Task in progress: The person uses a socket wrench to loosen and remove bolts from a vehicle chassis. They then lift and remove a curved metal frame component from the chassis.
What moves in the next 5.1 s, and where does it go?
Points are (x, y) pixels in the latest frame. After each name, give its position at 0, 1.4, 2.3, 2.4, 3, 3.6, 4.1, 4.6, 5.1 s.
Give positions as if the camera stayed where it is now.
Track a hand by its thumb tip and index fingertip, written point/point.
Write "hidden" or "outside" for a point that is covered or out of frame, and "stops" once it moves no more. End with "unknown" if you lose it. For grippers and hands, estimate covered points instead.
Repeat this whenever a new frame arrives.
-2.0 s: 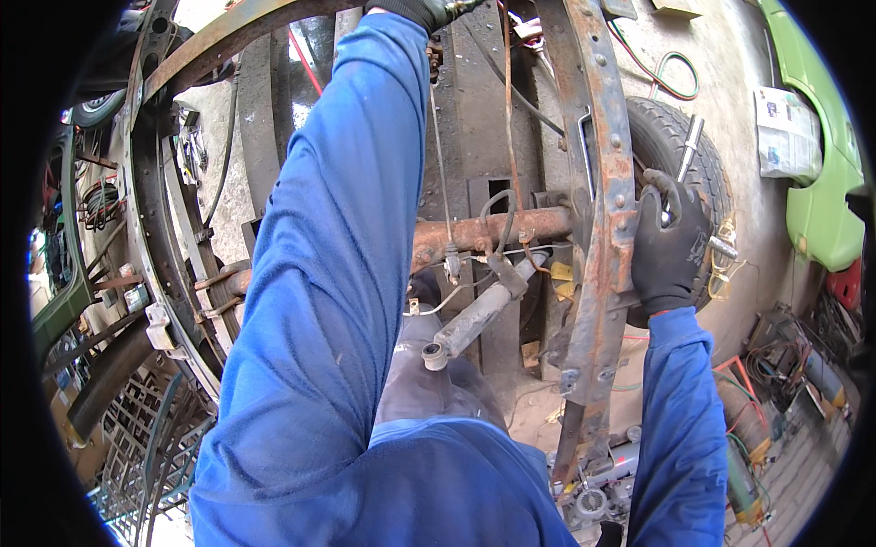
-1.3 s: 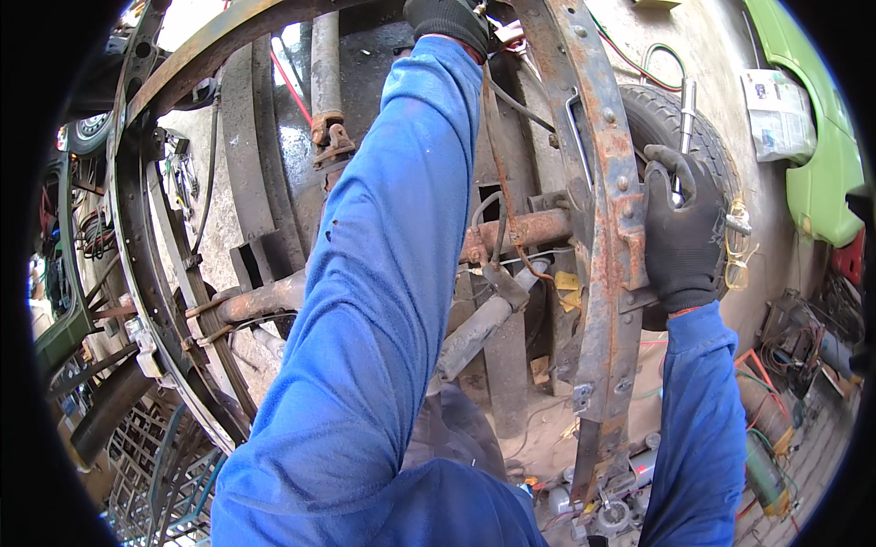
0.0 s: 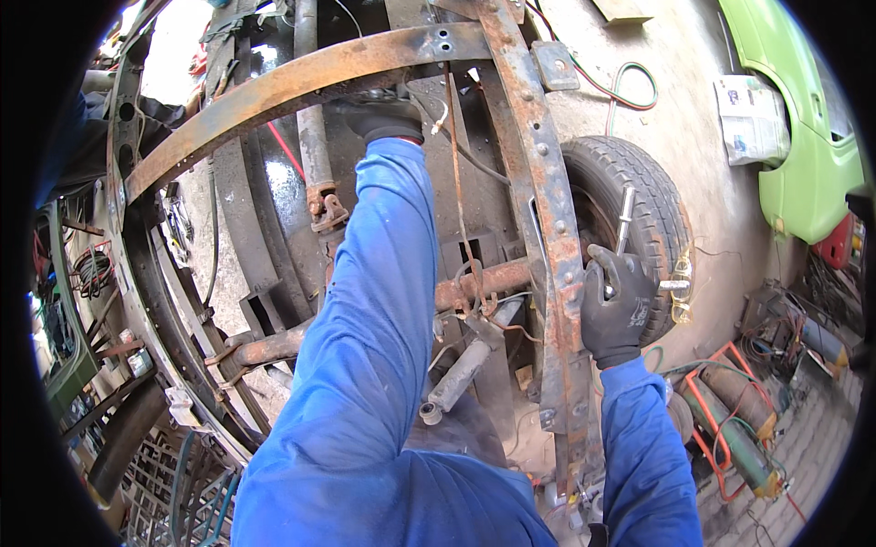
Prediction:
chrome socket wrench: (621, 239) (630, 233) (636, 236) (637, 235) (640, 234) (647, 241) (651, 239) (641, 234) (641, 233)
left hand: (357, 83)/(349, 53) (309, 72)/(334, 40) (317, 67)/(335, 39) (312, 71)/(332, 41) (378, 54)/(359, 49) (216, 169)/(236, 136) (165, 137)/(184, 117) (176, 154)/(190, 138) (257, 131)/(246, 118)
right hand: (595, 271)/(594, 251) (604, 262)/(603, 245) (612, 264)/(609, 250) (612, 266)/(610, 250) (617, 270)/(617, 256) (626, 262)/(626, 248) (628, 267)/(628, 251) (616, 271)/(616, 255) (618, 269)/(618, 253)

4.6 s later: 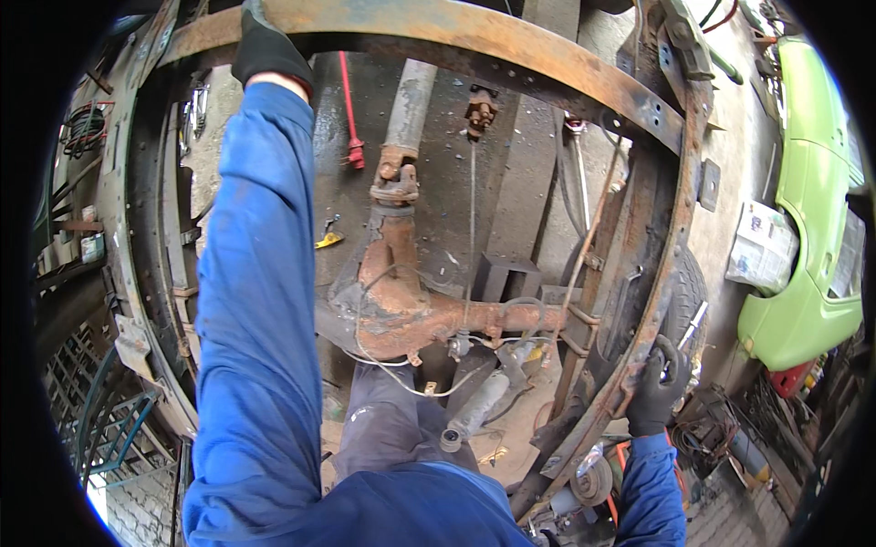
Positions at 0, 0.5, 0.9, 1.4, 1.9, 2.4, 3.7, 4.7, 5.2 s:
left hand: (260, 22)/(281, 15) (415, 52)/(396, 29) (544, 115)/(540, 76) (601, 108)/(603, 83) (628, 85)/(630, 70) (620, 83)/(620, 75) (214, 33)/(239, 3) (242, 40)/(264, 8) (242, 45)/(264, 17)

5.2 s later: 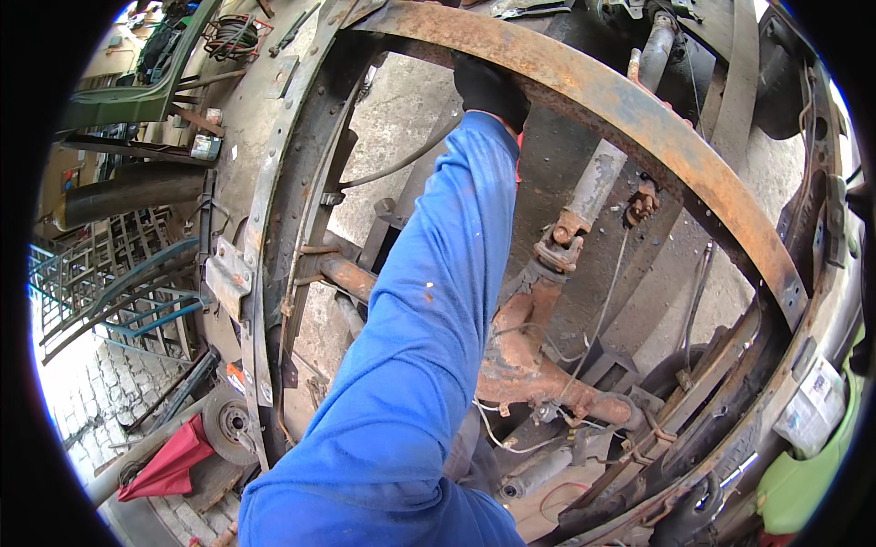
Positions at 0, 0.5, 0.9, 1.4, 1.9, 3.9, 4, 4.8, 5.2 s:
chrome socket wrench: (731, 479) (735, 469) (735, 464) (729, 465) (726, 467) (729, 468) (729, 468) outside outside
left hand: (460, 42)/(486, 23) (507, 125)/(539, 131) (483, 272)/(491, 264) (652, 336)/(678, 291) (738, 235)/(756, 214) (468, 159)/(466, 139) (486, 194)/(482, 169) outside outside
right hand: (705, 482)/(709, 474) (708, 479)/(713, 468) (712, 470)/(716, 458) (705, 472)/(709, 463) (700, 475)/(706, 466) (700, 478)/(706, 469) (700, 478)/(706, 469) outside outside

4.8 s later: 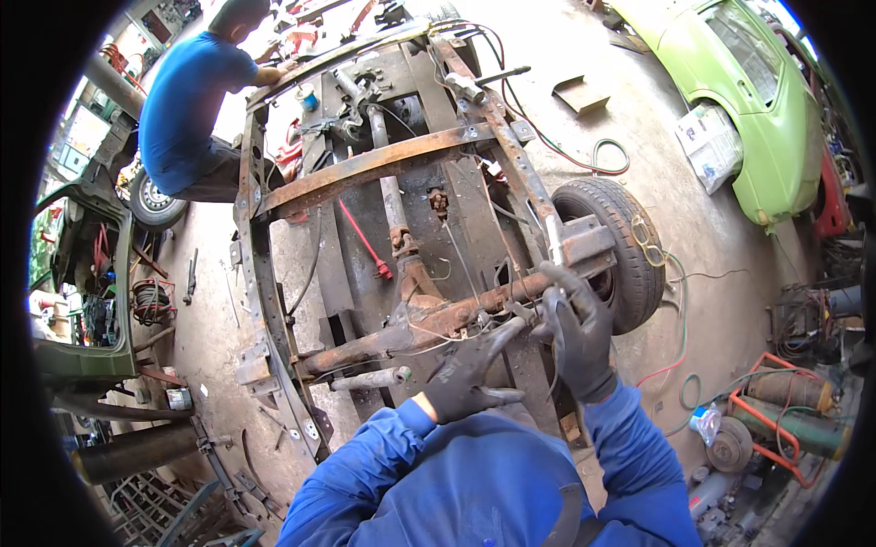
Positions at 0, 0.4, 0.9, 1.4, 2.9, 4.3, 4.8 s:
chrome socket wrench: (558, 263) (558, 347) (484, 360) (266, 270) (234, 267) stops
steel-handled sledge hammer: (479, 82) (479, 82) (479, 82) (479, 82) (479, 82) (288, 210) (356, 117)
left hand: (518, 396)/(514, 328) (537, 409)/(538, 357) (472, 398)/(483, 374) (274, 276)/(281, 273) (253, 264)/(246, 265) (261, 257)/(248, 261) (257, 265)/(245, 264)
right hand: (553, 299)/(543, 275) (545, 390)/(550, 347) (555, 381)/(556, 348) (538, 243)/(538, 216) (514, 79)/(517, 70) (311, 221)/(321, 212) (410, 131)/(414, 111)

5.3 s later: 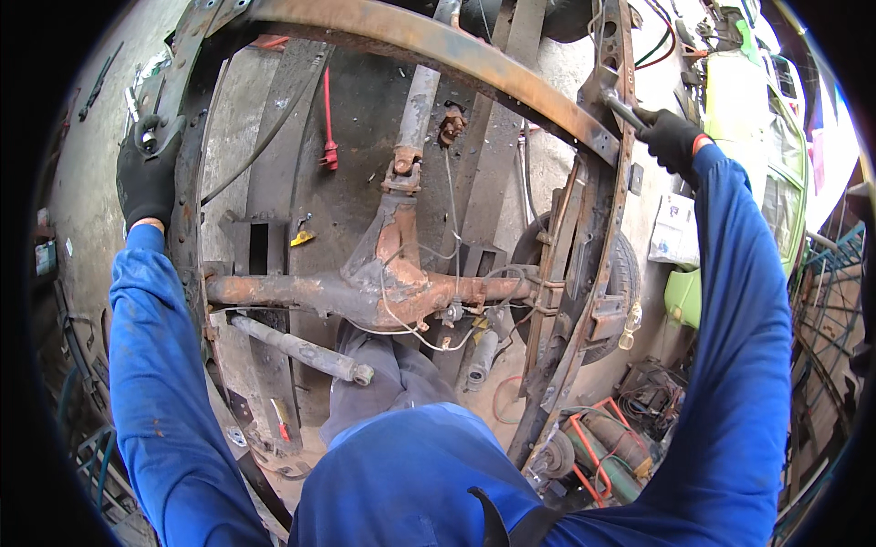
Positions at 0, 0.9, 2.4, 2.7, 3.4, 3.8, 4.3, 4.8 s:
chrome socket wrench: (134, 112) (134, 108) hidden (139, 120) (140, 120) (134, 111) (126, 98) (124, 95)
steel-handled sledge hammer: (613, 101) (656, 45) (618, 81) (638, 100) (615, 133) (640, 162) (633, 352) (583, 378)
curved rusty metal crossmember: (441, 44) (441, 44) (441, 44) (441, 44) (439, 68) stops
right hand: (640, 125)/(632, 109) (685, 84)/(683, 64) (659, 117)/(656, 93) (685, 141)/(674, 112) (667, 167)/(656, 135) (664, 219)/(664, 184) (612, 392)/(612, 384) (553, 413)/(562, 406)

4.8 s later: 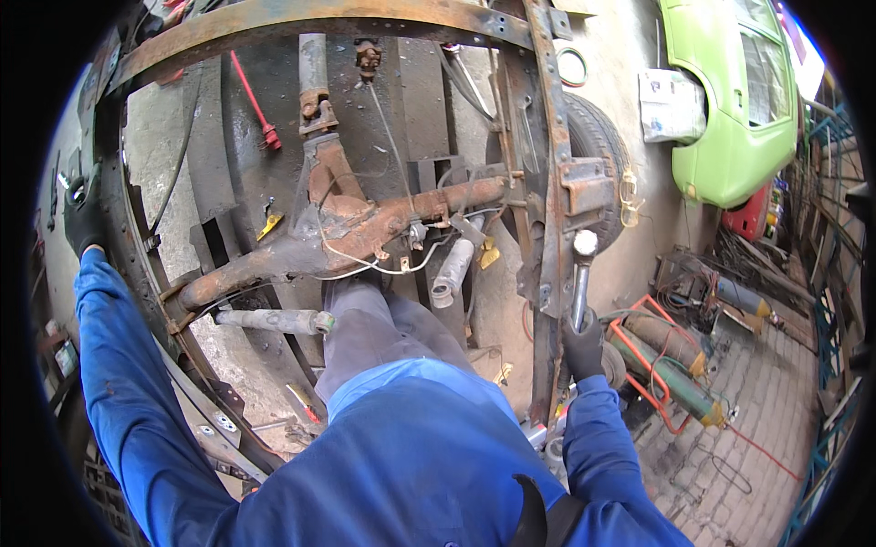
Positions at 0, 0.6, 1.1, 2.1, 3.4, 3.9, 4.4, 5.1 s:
chrome socket wrench: (66, 183) (61, 182) (62, 181) hidden hidden hidden (180, 79) hidden
steel-handled sledge hammer: (583, 267) (578, 264) (576, 264) (481, 281) stops
curved rusty metal crossmember: (315, 11) (315, 11) (315, 11) (315, 11) outside outside (489, 17) (166, 33)
right hand: (566, 319)/(575, 309) (565, 309)/(579, 301) (559, 307)/(581, 291) (499, 62)/(535, 59) (540, 61)/(545, 59) (536, 57)/(540, 53) (516, 44)/(521, 45) (513, 38)/(518, 45)

